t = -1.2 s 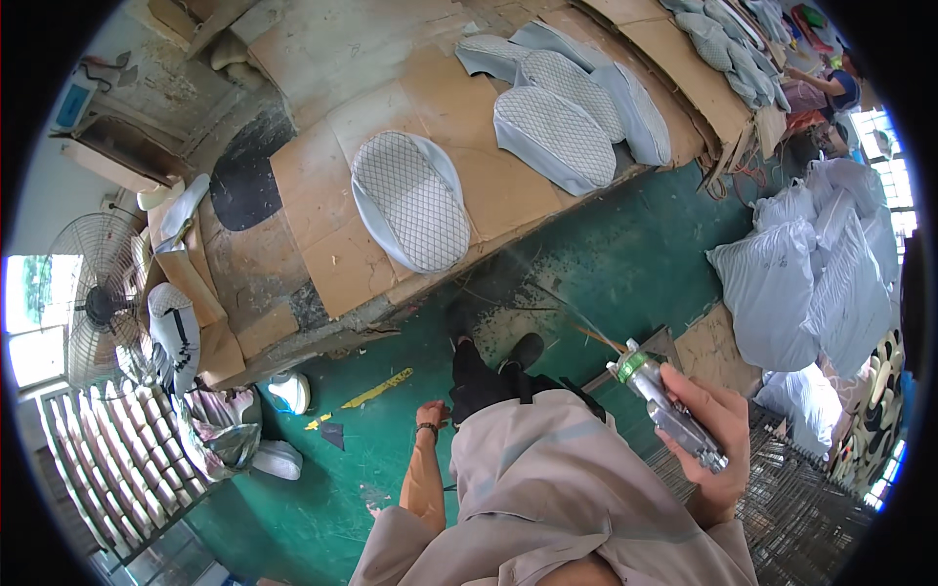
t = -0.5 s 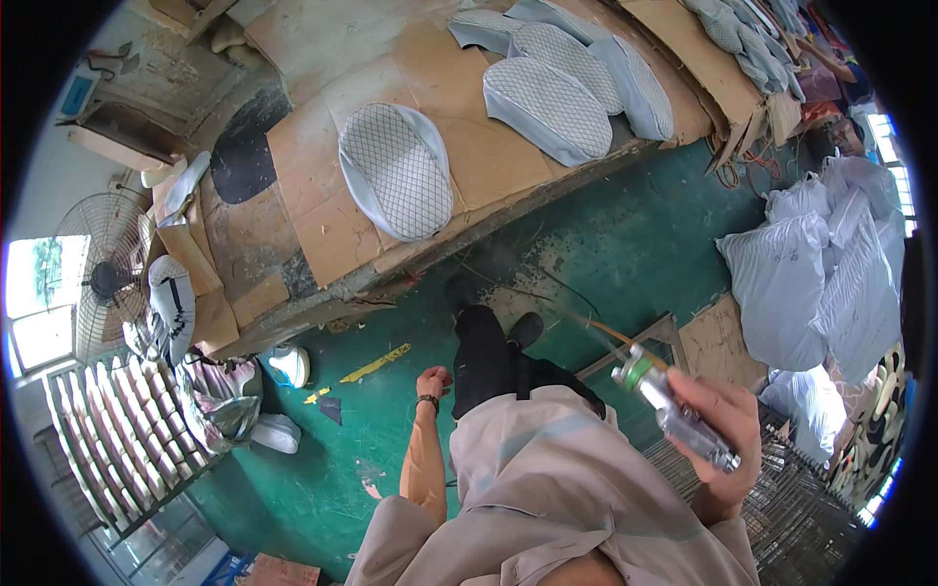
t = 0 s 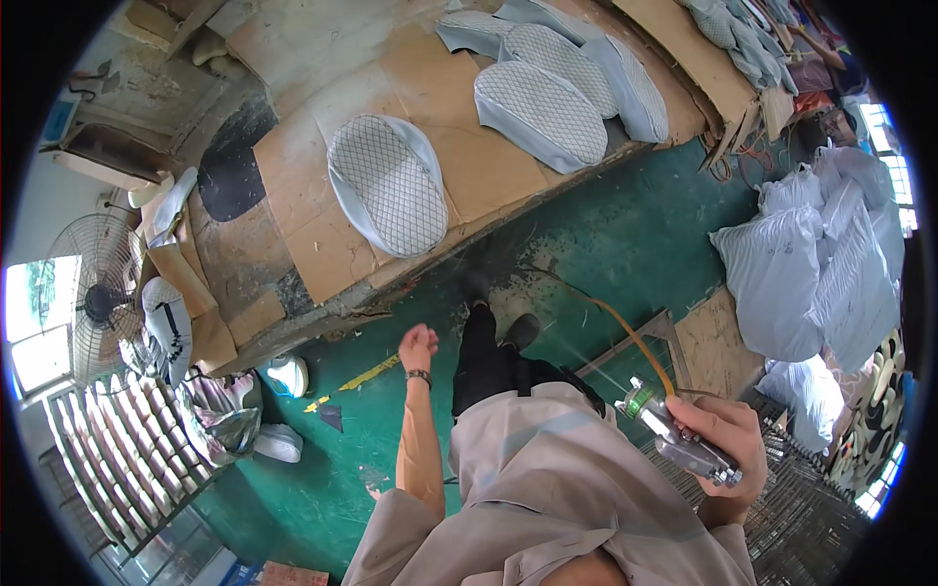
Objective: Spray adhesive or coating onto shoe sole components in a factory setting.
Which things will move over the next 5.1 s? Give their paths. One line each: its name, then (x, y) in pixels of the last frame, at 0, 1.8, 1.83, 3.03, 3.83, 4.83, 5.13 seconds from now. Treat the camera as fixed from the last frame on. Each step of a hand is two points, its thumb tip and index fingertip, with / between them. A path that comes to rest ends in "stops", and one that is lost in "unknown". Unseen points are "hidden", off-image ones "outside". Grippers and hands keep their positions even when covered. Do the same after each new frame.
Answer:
metal spray gun with green collar: (677, 434) (662, 281) (666, 282) (719, 255) (654, 224) (528, 331) (442, 339)
gray mesh-lined fabric cover: (387, 185) (371, 172) (368, 165) (644, 52) (669, 72) stops
gray mesh-lined fabric cover: hidden hidden hidden (510, 104) (393, 176) (382, 158) (391, 166)
left hand: (423, 326)/(424, 323) (338, 224)/(343, 227) (324, 211)/(328, 213) (672, 117)/(664, 117) (357, 186)/(326, 171) (456, 223)/(427, 179) (467, 224)/(436, 184)
right hand: (677, 456)/(673, 403) (661, 315)/(653, 237) (665, 312)/(656, 234) (724, 287)/(731, 230) (656, 253)/(645, 184) (531, 368)/(521, 266) (456, 399)/(437, 259)

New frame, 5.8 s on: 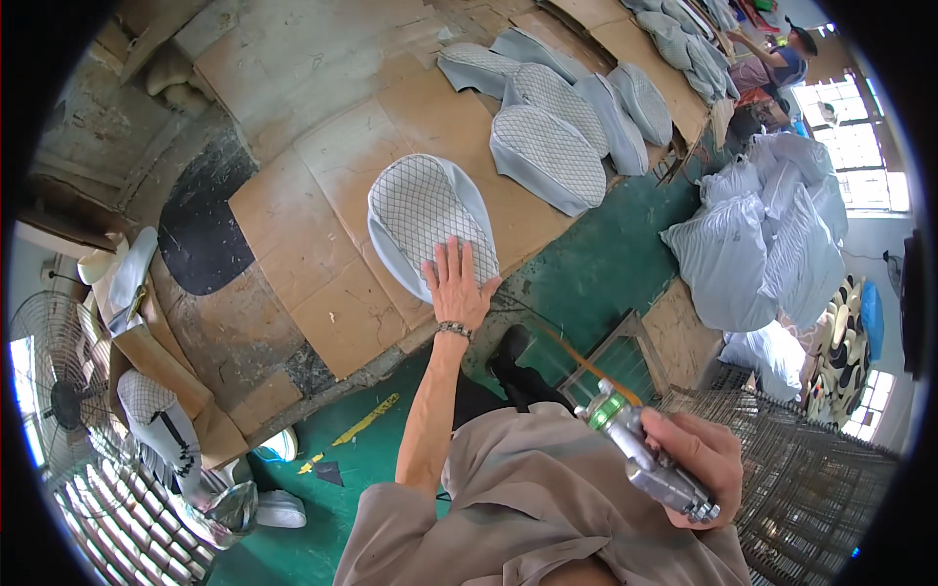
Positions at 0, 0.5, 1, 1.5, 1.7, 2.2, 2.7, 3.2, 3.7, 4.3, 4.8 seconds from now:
metal spray gun with green collar: (648, 456) (678, 443) (707, 439) (714, 448) (721, 447) (722, 458) (741, 434) (741, 415) (752, 408) (737, 324) (729, 286)
gray mesh-lined fabric cover: (431, 227) (434, 235) (434, 235) (434, 235) (434, 235) (434, 235) (434, 235) (429, 233) (429, 234) (436, 236) (443, 83)
left hand: (494, 280)/(463, 245) (454, 381)/(445, 377) (442, 417)/(441, 416) (447, 410)/(445, 407) (450, 410)/(449, 409) (458, 413)/(456, 414) (449, 380)/(446, 376) (425, 301)/(422, 304) (434, 309)/(434, 316) (426, 304)/(431, 310) (381, 41)/(389, 39)
right hand: (647, 469)/(649, 408) (673, 464)/(676, 414) (702, 454)/(708, 415) (715, 455)/(718, 420) (718, 456)/(721, 421) (720, 463)/(723, 431) (733, 457)/(735, 419) (737, 434)/(742, 385) (751, 434)/(752, 381) (736, 350)/(731, 292) (730, 310)/(728, 254)

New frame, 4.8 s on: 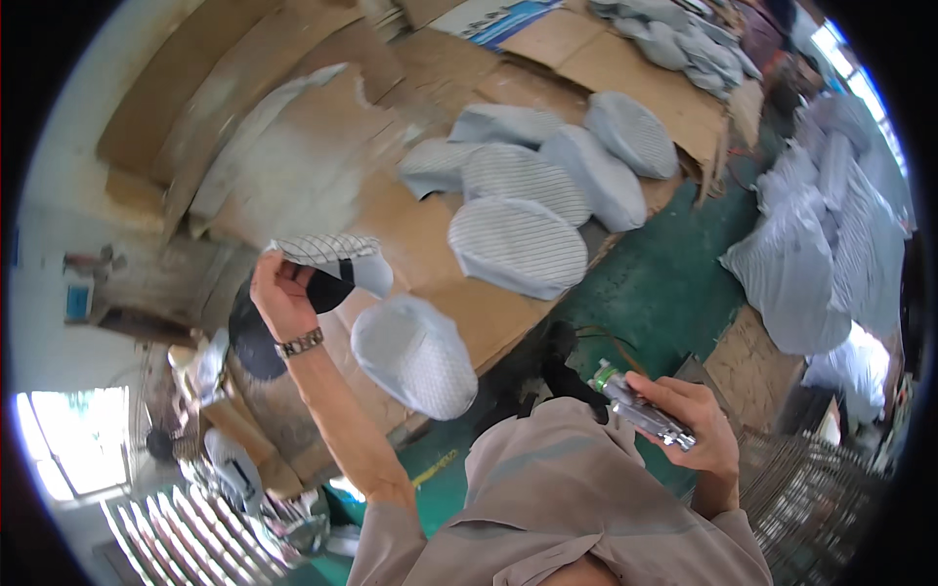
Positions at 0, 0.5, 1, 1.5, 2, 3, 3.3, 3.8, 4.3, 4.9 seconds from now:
metal spray gun with green collar: (642, 407) (685, 385) (676, 341) (619, 375) (554, 420) (366, 530) (396, 549) (443, 550) (508, 559) (562, 546)
gray mesh-lined fabric cover: (331, 261) (522, 70) (550, 110) stops
gray mesh-lined fabric cover: (413, 356) (413, 356) (413, 356) (402, 349) (387, 326) (391, 332) (387, 332) stops
left hand: (276, 252)/(280, 247) (479, 79)/(481, 77) (458, 274)/(440, 266) (363, 319)/(341, 310) (453, 370)/(418, 333) (467, 374)/(430, 334) (467, 373)/(429, 335) (471, 401)/(444, 367) (471, 445)/(462, 432) (478, 468)/(476, 466)
right hand: (653, 431)/(633, 373) (682, 413)/(686, 351) (681, 368)/(667, 312) (626, 392)/(606, 342) (579, 441)/(535, 388) (380, 543)/(351, 491) (400, 569)/(390, 518) (443, 569)/(443, 519) outside/(514, 524) (568, 560)/(554, 525)

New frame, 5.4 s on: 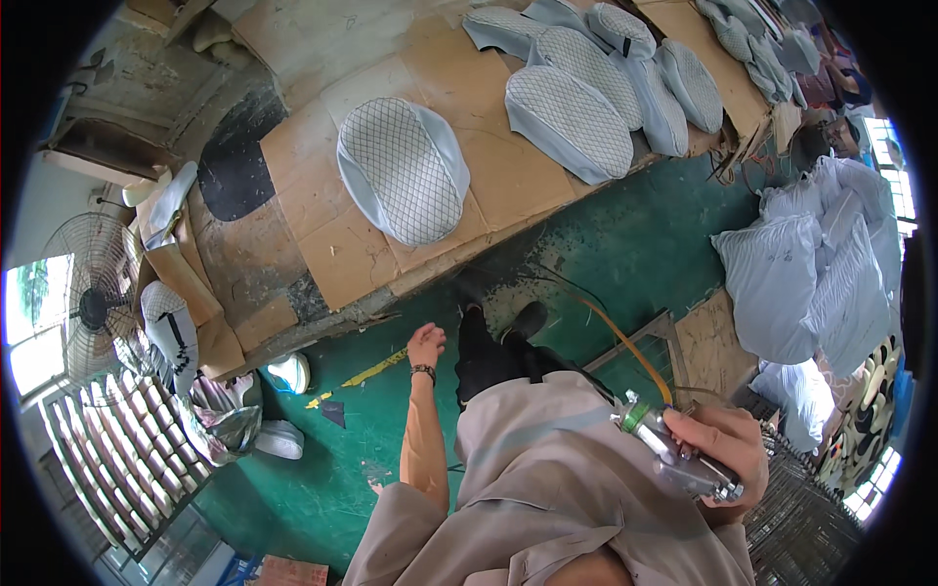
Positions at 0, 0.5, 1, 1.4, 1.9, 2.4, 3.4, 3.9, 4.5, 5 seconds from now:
metal spray gun with green collar: (677, 450) (701, 426) (691, 417) (671, 384) (741, 270) (727, 276) (718, 255) (679, 244) (482, 333) (506, 425)
gray mesh-lined fabric cover: (402, 170) (399, 172) (402, 172) (403, 172) (398, 177) (368, 141) (537, 3) stops
gray mesh-lined fabric cover: hidden hidden hidden hidden hidden (468, 91) (468, 91) (399, 152) (388, 174) (397, 174)
left hand: (436, 328)/(434, 322) (384, 250)/(383, 247) (399, 242)/(397, 249) (404, 248)/(404, 253) (395, 252)/(396, 257) (313, 206)/(316, 204) (540, 52)/(527, 46) (464, 240)/(435, 194) (474, 236)/(452, 190) (478, 234)/(451, 187)
right hand: (683, 458)/(680, 404) (690, 457)/(697, 391) (689, 459)/(703, 367) (667, 423)/(660, 323) (741, 306)/(731, 221) (725, 307)/(720, 233) (719, 295)/(717, 214) (701, 303)/(664, 195) (480, 400)/(481, 264) (512, 447)/(514, 353)

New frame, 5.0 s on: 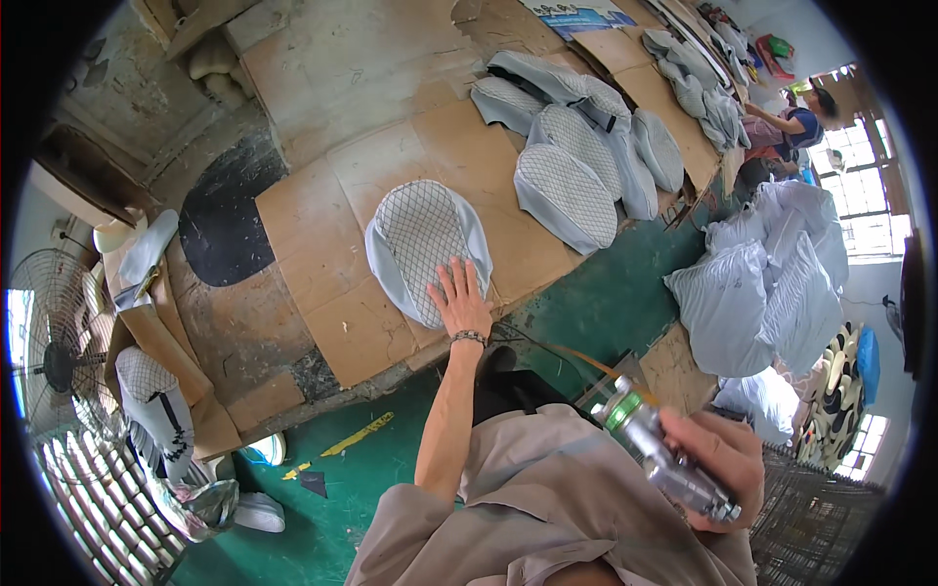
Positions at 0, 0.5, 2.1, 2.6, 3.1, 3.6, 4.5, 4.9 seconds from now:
metal spray gun with green collar: (667, 453) (686, 452) (705, 457) (713, 467) (723, 458) (714, 451) (701, 347) (709, 348)
gray mesh-lined fabric cover: (428, 251) (428, 253) (428, 253) (428, 253) (428, 253) (426, 250) (423, 196) (539, 103)
left hand: (488, 305)/(466, 261) (499, 339)/(487, 303) (442, 425)/(436, 422) (445, 426)/(440, 422) (409, 344)/(405, 338) (415, 323)/(410, 326) (402, 215)/(402, 213) (568, 80)/(573, 77)
right hand: (665, 466)/(671, 408) (684, 458)/(696, 409) (704, 468)/(707, 430) (711, 485)/(712, 437) (726, 480)/(721, 438) (710, 477)/(711, 424) (707, 383)/(697, 313) (705, 374)/(712, 318)

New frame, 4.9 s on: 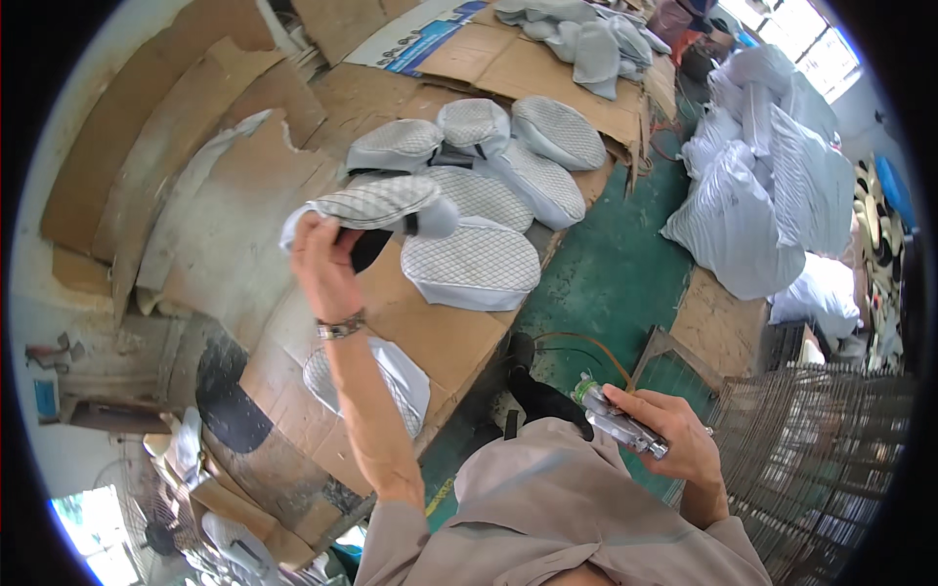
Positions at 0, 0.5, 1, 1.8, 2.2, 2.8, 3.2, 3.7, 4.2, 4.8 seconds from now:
metal spray gun with green collar: (619, 418) (601, 414) (542, 457) (515, 449) (499, 438) (506, 436) (498, 444) (483, 496) (468, 540) (487, 585)
gray mesh-lined fabric cover: (372, 209) (493, 197) stops
left hand: (328, 225)/(332, 217) (462, 344)/(450, 332) (328, 361)/(312, 360) (357, 386)/(328, 408) (363, 389)/(353, 388) (374, 386)/(336, 393) (435, 368)/(403, 351) (432, 382)/(399, 365) (455, 393)/(410, 377) unknown
right hand: (628, 442)/(608, 387) (604, 437)/(582, 385) (582, 474)/(515, 430) (540, 461)/(489, 423) (516, 452)/(476, 414) (519, 451)/(483, 410) (512, 460)/(476, 418) (519, 516)/(453, 466) (488, 576)/(448, 509) outside/(467, 560)

